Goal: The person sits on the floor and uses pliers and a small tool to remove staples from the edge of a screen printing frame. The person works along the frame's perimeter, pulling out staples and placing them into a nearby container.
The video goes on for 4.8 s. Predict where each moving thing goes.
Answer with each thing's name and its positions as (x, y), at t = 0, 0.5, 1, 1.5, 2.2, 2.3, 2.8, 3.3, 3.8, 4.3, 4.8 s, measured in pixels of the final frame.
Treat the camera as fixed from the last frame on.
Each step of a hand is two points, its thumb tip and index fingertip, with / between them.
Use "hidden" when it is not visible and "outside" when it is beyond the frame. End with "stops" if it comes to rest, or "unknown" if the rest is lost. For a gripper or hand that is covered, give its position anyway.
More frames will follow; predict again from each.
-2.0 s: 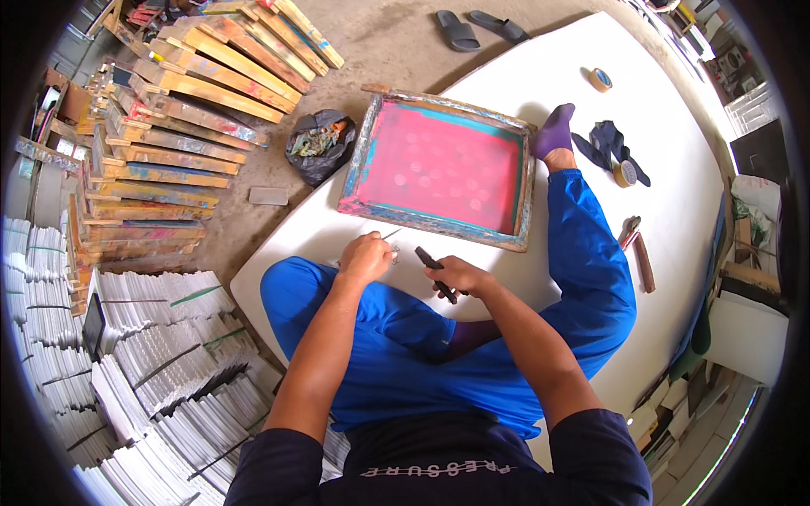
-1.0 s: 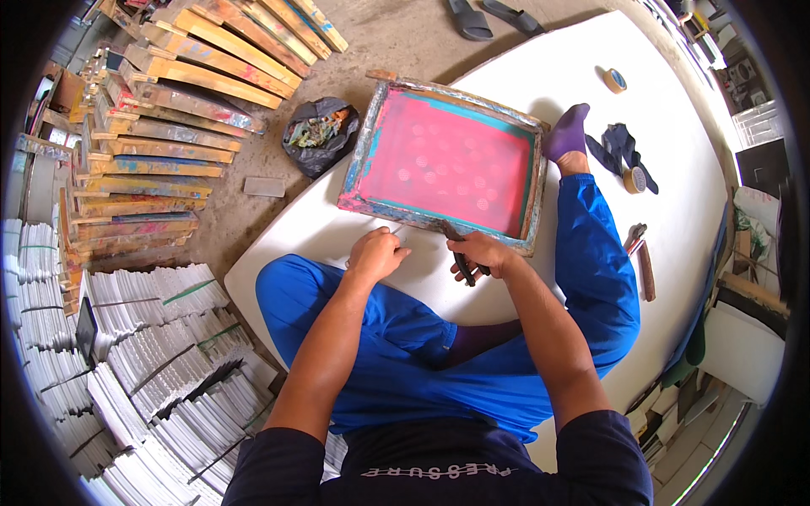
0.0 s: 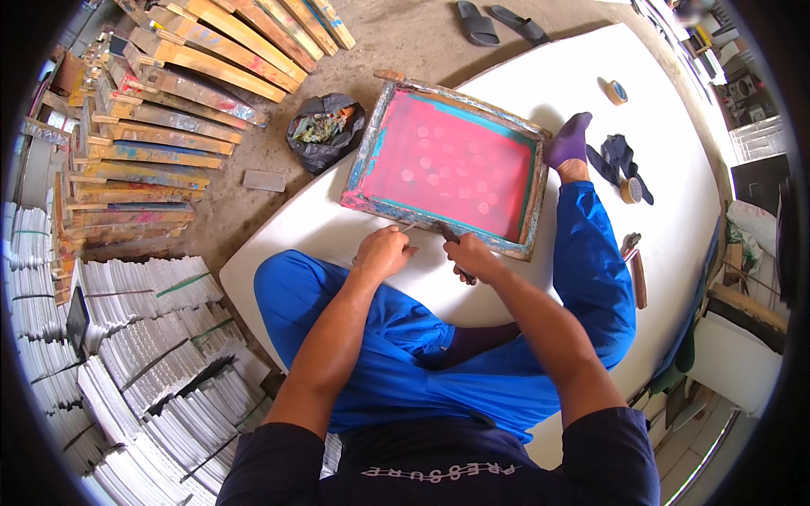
black pliers: (457, 249) (445, 242) (447, 238) (415, 261) (435, 252) (436, 250) (437, 237) (430, 255) (438, 256) (446, 250) (437, 241)
small thin screwdriver: (402, 230) (399, 233) (388, 225) (376, 223) (380, 221) (380, 220) (385, 219) stops
left hand: (416, 251)/(403, 250) (415, 253)/(402, 250) (410, 242)/(399, 241) (400, 233)/(398, 242) (405, 233)/(382, 248) (404, 233)/(384, 247) (409, 233)/(388, 248) (410, 231)/(403, 242) (403, 241)/(389, 249) (408, 241)/(391, 250) (409, 237)/(392, 245)
right hand: (448, 246)/(453, 261) (441, 243)/(448, 251) (446, 244)/(456, 248) (411, 271)/(420, 267) (426, 250)/(433, 264) (428, 249)/(435, 262) (437, 245)/(449, 249) (429, 261)/(440, 260) (431, 250)/(431, 257) (436, 237)/(437, 249) (436, 247)/(447, 250)

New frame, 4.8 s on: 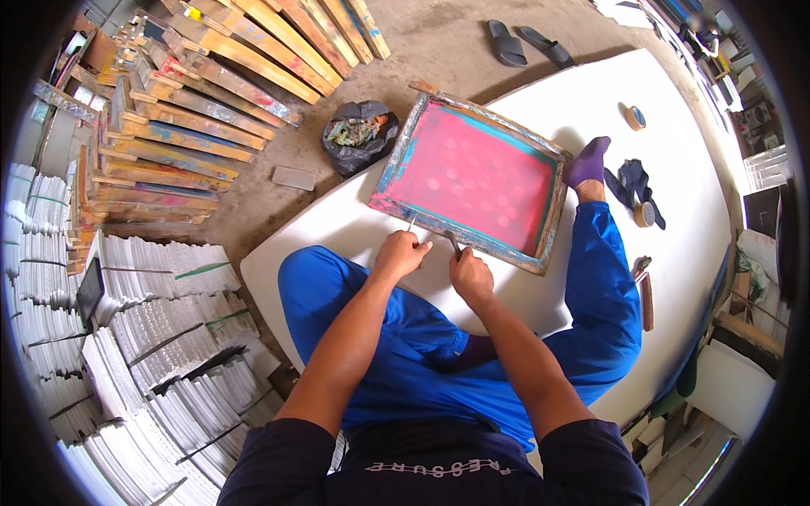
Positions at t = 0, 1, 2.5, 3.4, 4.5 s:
right hand: (455, 256)/(465, 260) (454, 257)/(454, 264) (442, 266)/(452, 267) (448, 251)/(448, 258) (452, 253)/(462, 253)

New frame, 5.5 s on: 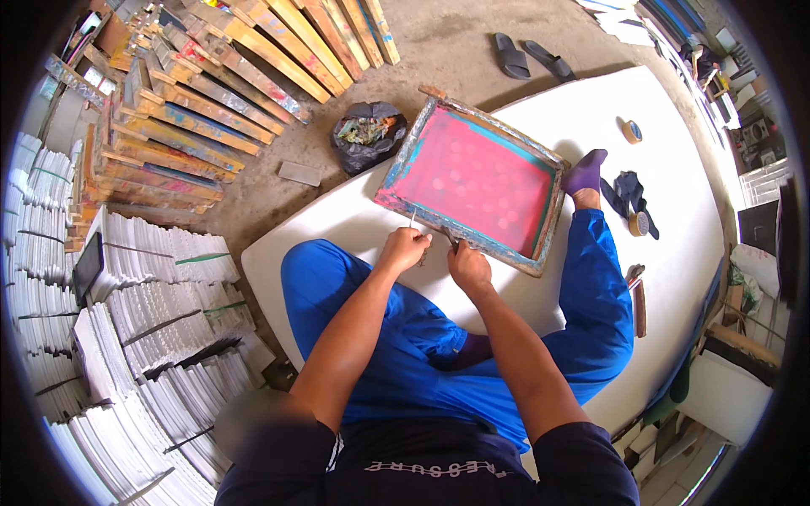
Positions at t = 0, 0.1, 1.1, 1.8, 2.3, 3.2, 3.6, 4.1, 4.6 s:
black pliers: (454, 244) (454, 242) (447, 255) (453, 258) (462, 252) (438, 258) (453, 251) (455, 242) (447, 238)
right hand: (453, 250)/(463, 252) (453, 248)/(463, 251) (445, 266)/(453, 260) (445, 253)/(445, 263) (452, 238)/(452, 251) (435, 267)/(446, 268) (445, 242)/(445, 252) (445, 236)/(449, 248) (443, 244)/(454, 250)

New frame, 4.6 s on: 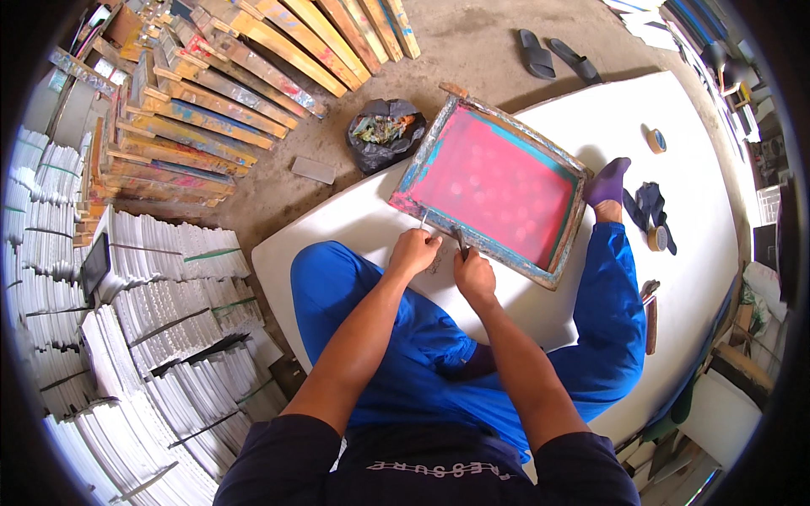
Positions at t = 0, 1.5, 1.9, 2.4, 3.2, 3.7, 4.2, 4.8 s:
black pliers: (462, 248) (467, 268) (470, 255) (465, 244) (470, 247) (451, 272) (460, 261) (457, 245)
right hand: (458, 254)/(468, 260) (460, 264)/(459, 270) (462, 257)/(471, 266) (466, 255)/(478, 255) (466, 254)/(478, 255) (443, 273)/(445, 276) (450, 251)/(452, 259) (456, 255)/(467, 256)

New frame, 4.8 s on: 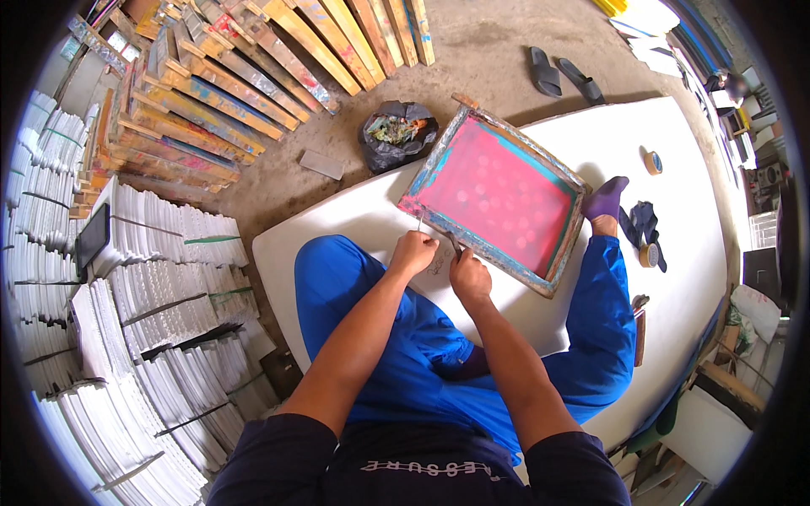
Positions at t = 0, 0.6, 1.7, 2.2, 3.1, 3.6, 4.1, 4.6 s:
black pliers: (457, 249) (458, 243) (456, 275) (465, 263) (466, 254) (457, 255) (453, 268) (456, 261)
right hand: (455, 258)/(466, 260) (456, 252)/(467, 256) (448, 271)/(447, 277) (459, 249)/(454, 258) (456, 253)/(461, 262) (452, 259)/(461, 261) (445, 259)/(444, 270) (449, 246)/(444, 258)

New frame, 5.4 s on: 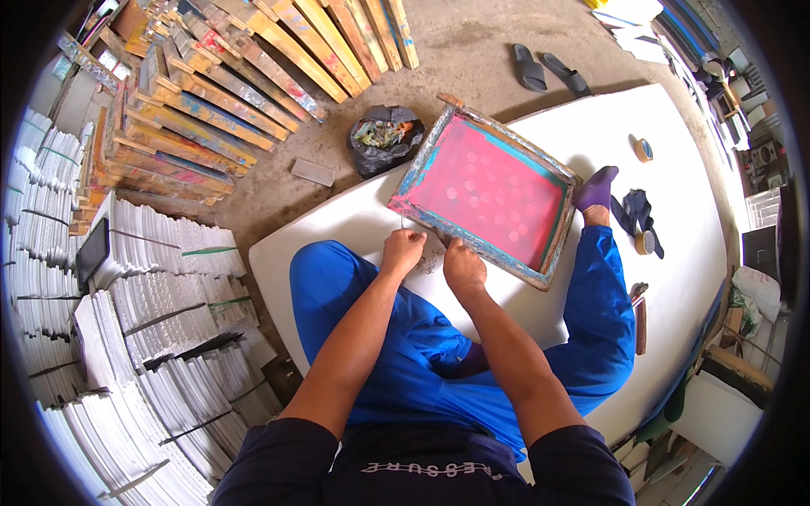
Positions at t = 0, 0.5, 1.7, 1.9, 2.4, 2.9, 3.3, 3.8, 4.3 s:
black pliers: (448, 243) (447, 252) (454, 252) (453, 248) (454, 249) (449, 247) (451, 248) (455, 252) (444, 278)
right hand: (451, 252)/(459, 251) (443, 258)/(453, 262) (453, 265)/(463, 265) (452, 259)/(462, 260) (453, 261)/(465, 260) (449, 256)/(461, 259) (449, 254)/(460, 254) (454, 260)/(463, 256) (434, 277)/(431, 275)

